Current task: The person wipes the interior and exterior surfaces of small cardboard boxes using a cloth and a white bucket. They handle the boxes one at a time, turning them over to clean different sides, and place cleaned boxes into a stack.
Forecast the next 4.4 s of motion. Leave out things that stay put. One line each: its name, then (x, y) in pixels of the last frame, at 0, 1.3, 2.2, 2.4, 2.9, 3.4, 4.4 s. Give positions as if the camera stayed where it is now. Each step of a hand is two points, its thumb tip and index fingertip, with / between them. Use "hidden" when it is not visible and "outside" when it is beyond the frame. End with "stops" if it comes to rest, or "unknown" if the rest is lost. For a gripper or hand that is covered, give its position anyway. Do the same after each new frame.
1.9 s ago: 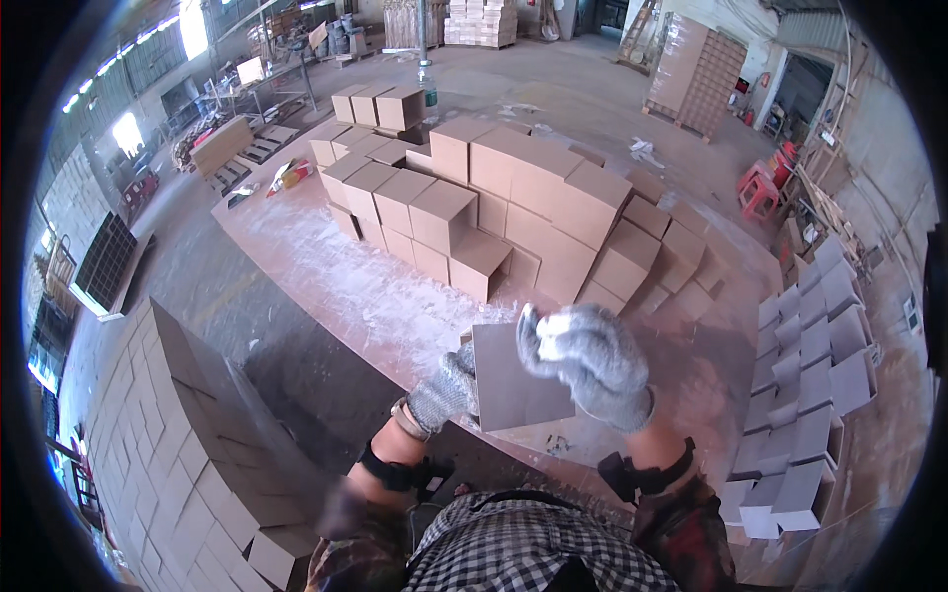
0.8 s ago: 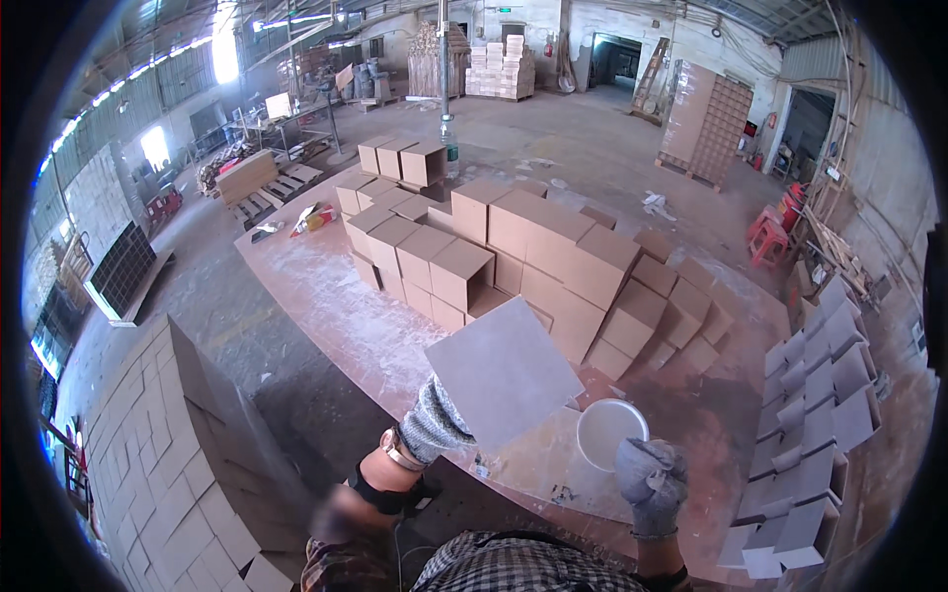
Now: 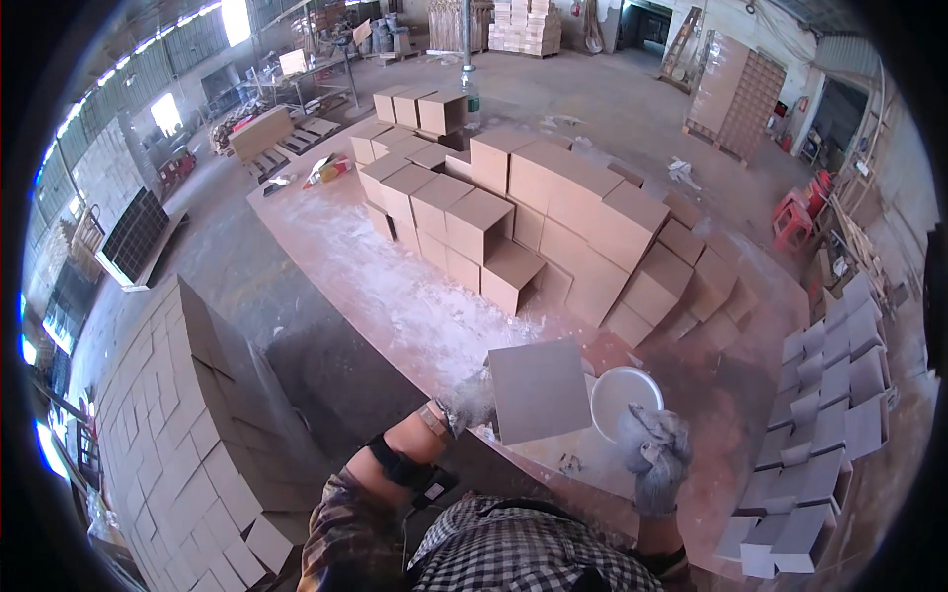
small open square cardboard box: (539, 391) (536, 394) (498, 386) (490, 380) (528, 404) (535, 404) (538, 402)
grey wiping cloth: (646, 437) (671, 436) (658, 448) (654, 450) (623, 462) (589, 408) (519, 465)
left hand: (527, 401)/(537, 375) (531, 411)/(549, 387) (492, 388)/(498, 376) (482, 378)/(490, 369) (552, 416)/(542, 409) (515, 437)/(524, 415) (511, 426)/(516, 411)
right hand: (648, 450)/(660, 424) (686, 436)/(691, 416) (665, 445)/(673, 429) (658, 449)/(663, 432) (619, 456)/(627, 447) (573, 407)/(578, 403) (513, 457)/(519, 451)

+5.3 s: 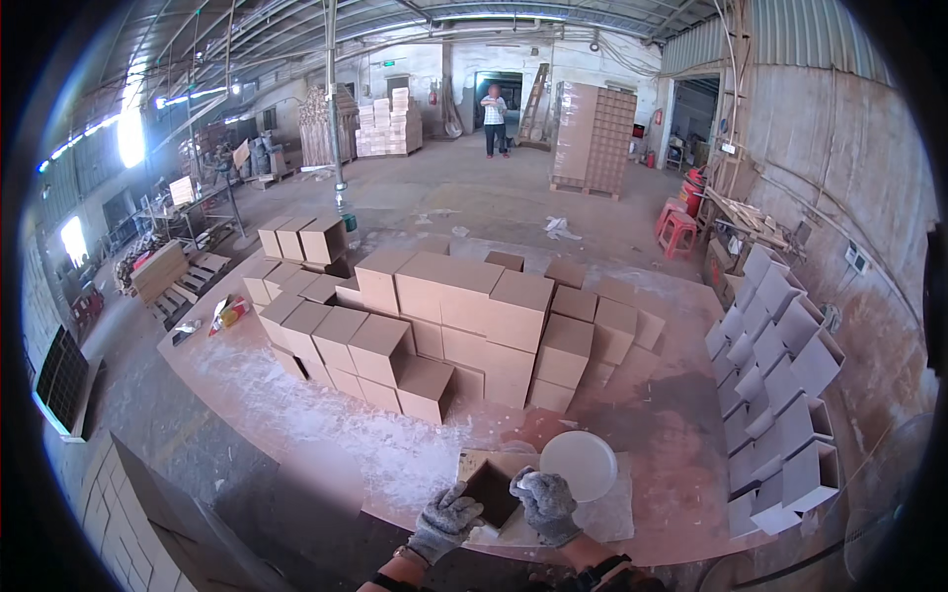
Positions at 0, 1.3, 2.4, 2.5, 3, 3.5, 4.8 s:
small open square cardboard box: (490, 496) (494, 493) (466, 498) (467, 499) (483, 493) stops
grey wiping cloth: (533, 490) (538, 486) (497, 481) (511, 506) (531, 476) (535, 468) (517, 510)
left hand: (479, 522)/(480, 510) (481, 523)/(480, 509) (452, 536)/(458, 519) (451, 537)/(458, 521) (502, 535)/(499, 521) (468, 527)/(475, 514) (471, 527)/(473, 515)
right hand: (519, 492)/(519, 488) (521, 492)/(521, 489) (489, 490)/(488, 488) (500, 512)/(498, 510) (516, 479)/(521, 474) (513, 483)/(512, 478) (513, 504)/(513, 505)

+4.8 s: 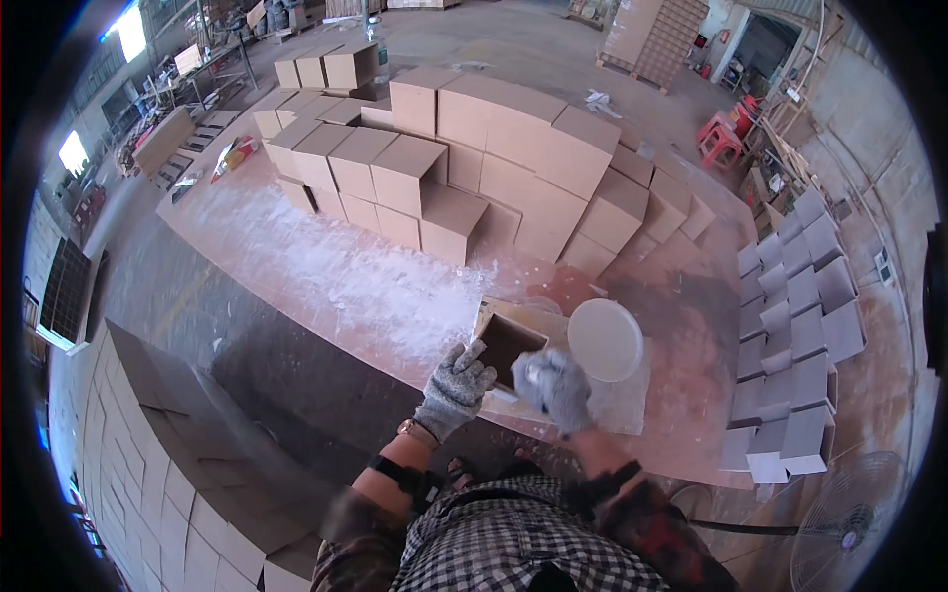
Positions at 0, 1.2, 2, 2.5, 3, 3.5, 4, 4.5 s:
small open square cardboard box: (508, 352) (506, 352) (503, 374) (503, 374) (503, 375) (505, 368) (519, 359) (518, 358)
grey wiping cloth: (536, 377) (539, 424) (556, 340) (557, 354) (558, 361) (566, 434) (601, 390) (523, 419)
left hand: (484, 390)/(490, 377) (486, 387)/(491, 372) (489, 416)/(492, 397) (484, 411)/(491, 398) (486, 412)/(491, 397) (495, 406)/(498, 393) (504, 407)/(508, 386) (494, 395)/(501, 380)
right hand: (533, 370)/(532, 371) (524, 416)/(522, 412) (539, 341)/(545, 339) (540, 356)/(548, 360) (540, 359)/(545, 363) (546, 439)/(543, 432) (583, 377)/(584, 373) (514, 403)/(517, 404)

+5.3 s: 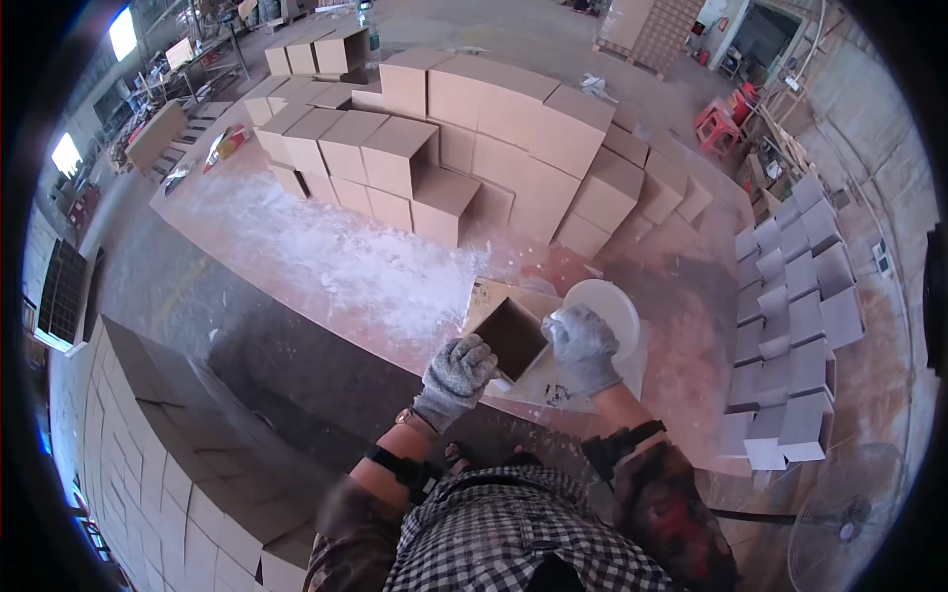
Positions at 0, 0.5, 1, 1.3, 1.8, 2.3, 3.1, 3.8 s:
small open square cardboard box: (508, 340) (504, 342) (503, 332) (511, 341) (485, 320) (490, 320) (484, 308) (487, 305)
grey wiping cloth: (569, 332) (602, 336) (588, 378) (581, 358) (601, 328) (557, 353) (525, 373) (533, 419)
left hand: (487, 379)/(492, 361) (486, 376)/(489, 361) (497, 367)/(498, 355) (513, 371)/(507, 358) (502, 364)/(500, 350) (512, 375)/(511, 357) (489, 383)/(498, 363) (466, 371)/(469, 360)
right hand: (546, 331)/(548, 331) (584, 326)/(588, 324) (584, 370)/(588, 358) (577, 347)/(581, 337) (612, 329)/(614, 309) (559, 357)/(569, 327) (542, 384)/(544, 342) (527, 452)/(517, 437)

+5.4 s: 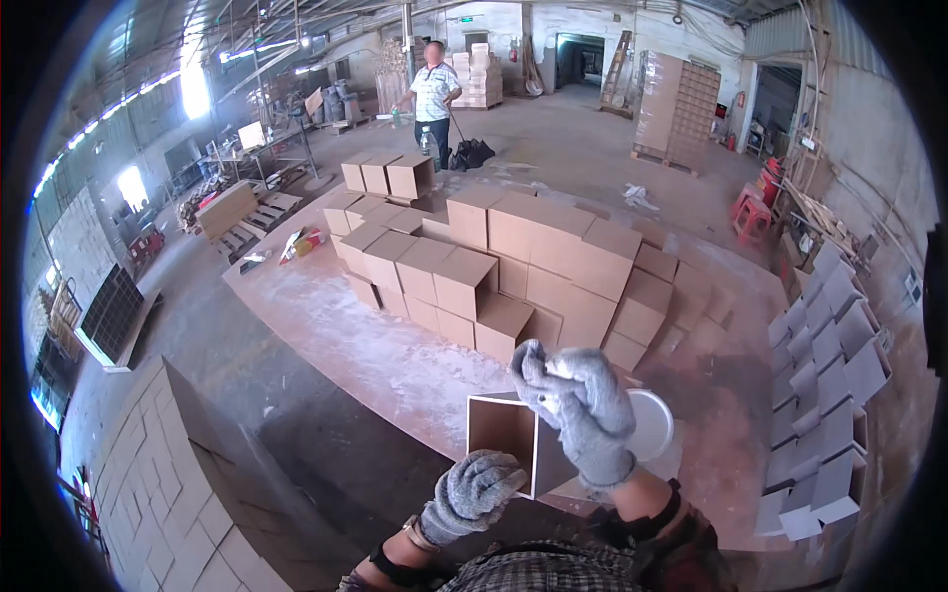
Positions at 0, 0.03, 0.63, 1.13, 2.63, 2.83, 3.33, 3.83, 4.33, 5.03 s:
small open square cardboard box: (520, 440) (517, 441) (523, 435) (519, 427) (482, 407) (490, 400) (507, 415) (546, 437) stops
grey wiping cloth: (545, 377) (544, 382) (643, 391) (573, 433) (563, 487) (628, 445) (631, 441) (619, 442) (618, 454) hidden
left hand: (502, 498)/(524, 470) (502, 500)/(524, 472) (510, 503)/(528, 480) (514, 494)/(529, 472) (483, 463)/(481, 456) (485, 459)/(482, 456) (495, 473)/(504, 450) (538, 466)/(539, 461) (552, 455)/(553, 450) (566, 452)/(570, 444)
right hand: (565, 393)/(568, 369) (562, 397)/(565, 377) (652, 408)/(652, 371) (589, 451)/(600, 402) (587, 470)/(578, 460) (648, 454)/(633, 428) (650, 438)/(644, 441) (633, 437)/(628, 442) (608, 430)/(605, 434) (598, 426)/(592, 426)

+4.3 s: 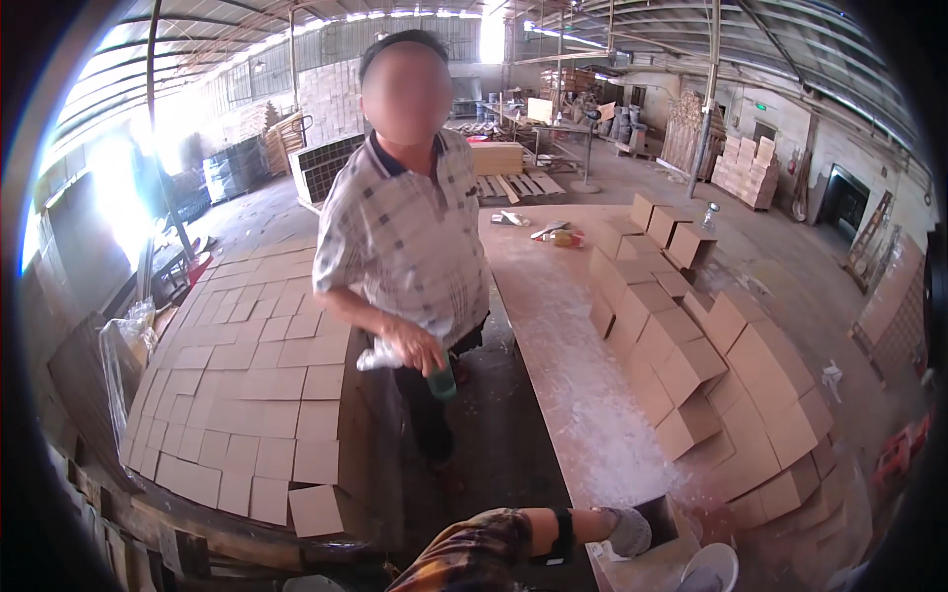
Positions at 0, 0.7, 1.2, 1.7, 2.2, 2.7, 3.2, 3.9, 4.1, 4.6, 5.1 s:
small open square cardboard box: (643, 528) (645, 530) (641, 529) (629, 554) (621, 559) (617, 559) (624, 553) (605, 558) stops
grey wiping cloth: (696, 585) hidden hidden (689, 585) (672, 586) (661, 591) (697, 579) (659, 538) (618, 586) (655, 535) (678, 570)
left hand: (633, 552)/(637, 549) (640, 557)/(647, 554) (640, 544)/(651, 541) (644, 561)/(658, 556) (623, 572)/(639, 570) (620, 572)/(637, 565) (606, 560)/(628, 552) (601, 564)/(613, 553) (591, 565)/(602, 556) (605, 568)/(615, 557) (605, 567)/(614, 556)
right hand: (708, 562)/(702, 564) (704, 554)/(698, 551) (699, 554)/(693, 548) (693, 555)/(689, 546) (686, 556)/(682, 544) (683, 563)/(679, 547) (687, 582)/(703, 569) (651, 548)/(658, 543) outside/(615, 581) (648, 546)/(656, 542) (662, 579)/(675, 574)

